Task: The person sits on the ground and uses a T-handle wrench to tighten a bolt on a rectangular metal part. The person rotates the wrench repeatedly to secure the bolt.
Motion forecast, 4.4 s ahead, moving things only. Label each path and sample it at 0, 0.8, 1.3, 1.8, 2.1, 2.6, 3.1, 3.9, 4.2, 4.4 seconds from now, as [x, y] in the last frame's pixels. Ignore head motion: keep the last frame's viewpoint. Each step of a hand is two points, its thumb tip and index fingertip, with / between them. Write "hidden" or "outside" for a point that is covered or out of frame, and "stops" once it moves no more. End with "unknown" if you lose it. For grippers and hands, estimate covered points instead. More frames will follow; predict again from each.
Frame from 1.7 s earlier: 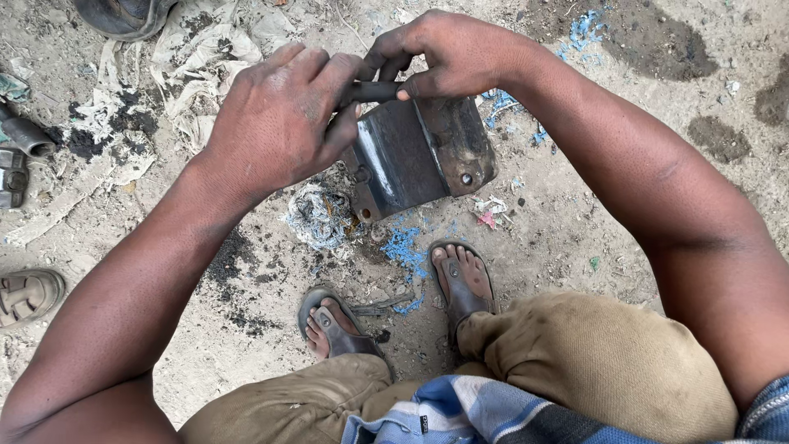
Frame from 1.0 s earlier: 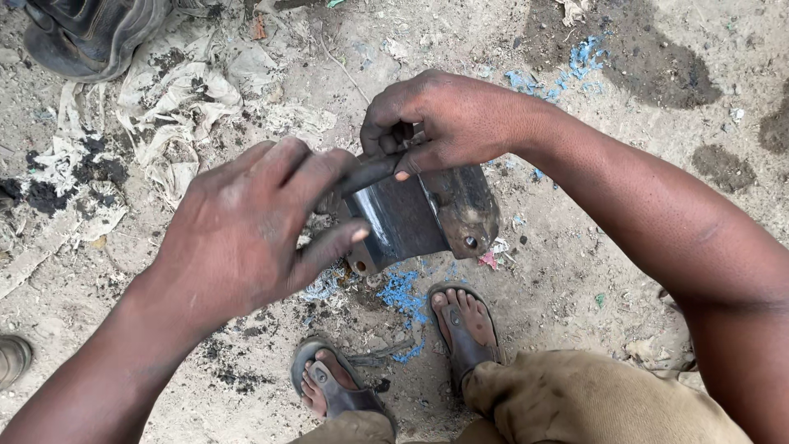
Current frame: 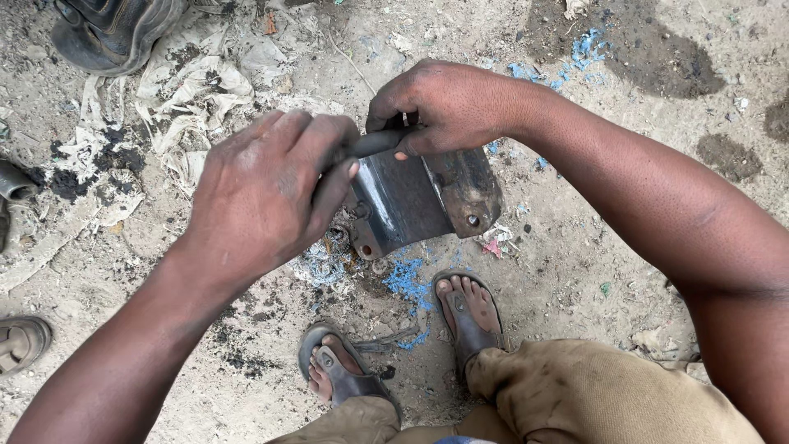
long dark hex-head bolt: [370, 144] [366, 132] [360, 133] [359, 131] [358, 131] [361, 135] [361, 211] [418, 272] [401, 268] [397, 268]
left hand: [360, 157]/[343, 130] [340, 145]/[324, 110] [344, 165]/[338, 104] [330, 146]/[304, 106] [343, 150]/[316, 100] [330, 167]/[322, 118] [327, 235]/[329, 172] [379, 330]/[401, 281] [373, 327]/[387, 279] [367, 330]/[380, 279]
right hand: [404, 163]/[381, 133] [394, 154]/[380, 125] [396, 150]/[380, 120] [390, 152]/[376, 122] [392, 152]/[377, 123] [391, 152]/[379, 124] [390, 198]/[378, 182] [447, 269]/[408, 267] [437, 258]/[412, 254] [433, 258]/[400, 256]

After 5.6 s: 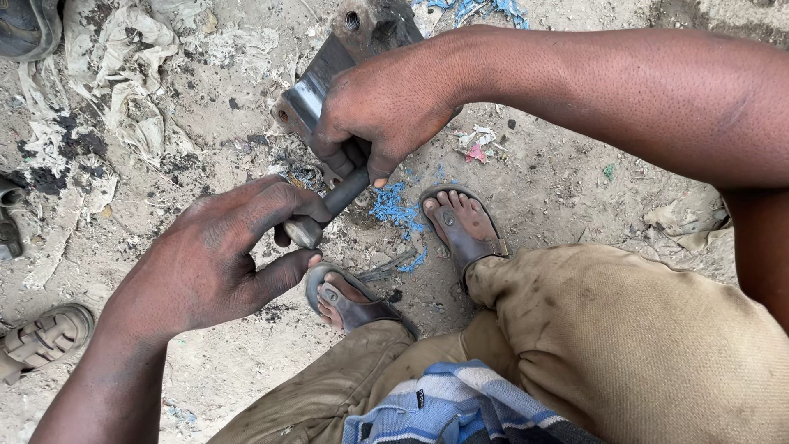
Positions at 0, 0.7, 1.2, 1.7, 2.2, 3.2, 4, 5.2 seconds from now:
long dark hex-head bolt: [340, 197] [338, 188] [342, 190] [341, 191] [341, 190] [335, 191] [337, 190] [342, 180]
left hand: [316, 264]/[316, 221] [323, 252]/[324, 207] [325, 255]/[329, 209] [325, 257]/[327, 207] [321, 253]/[331, 211] [325, 235]/[304, 171] [295, 252]/[333, 221] [334, 221]/[313, 177]
right hand: [385, 186]/[357, 165] [373, 199]/[344, 166] [379, 195]/[346, 176] [378, 187]/[350, 169] [372, 193]/[343, 161] [374, 194]/[353, 160] [375, 191]/[355, 173] [380, 187]/[356, 150]

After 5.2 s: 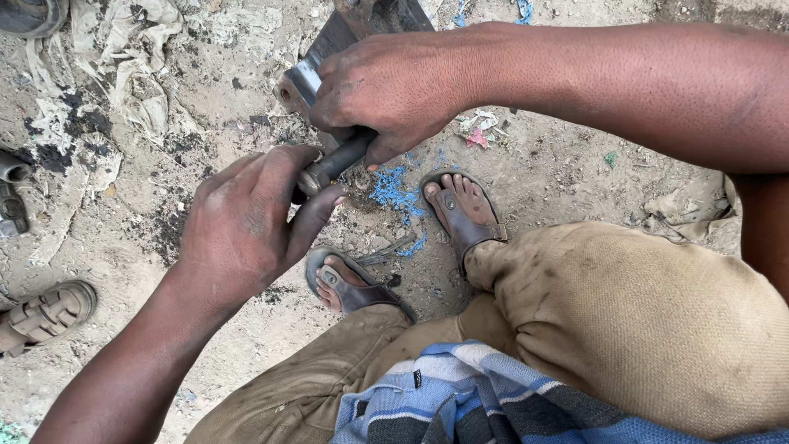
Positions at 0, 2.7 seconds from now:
long dark hex-head bolt: [343, 157] [360, 137]
left hand: [334, 196]/[314, 151] [343, 193]/[339, 151]

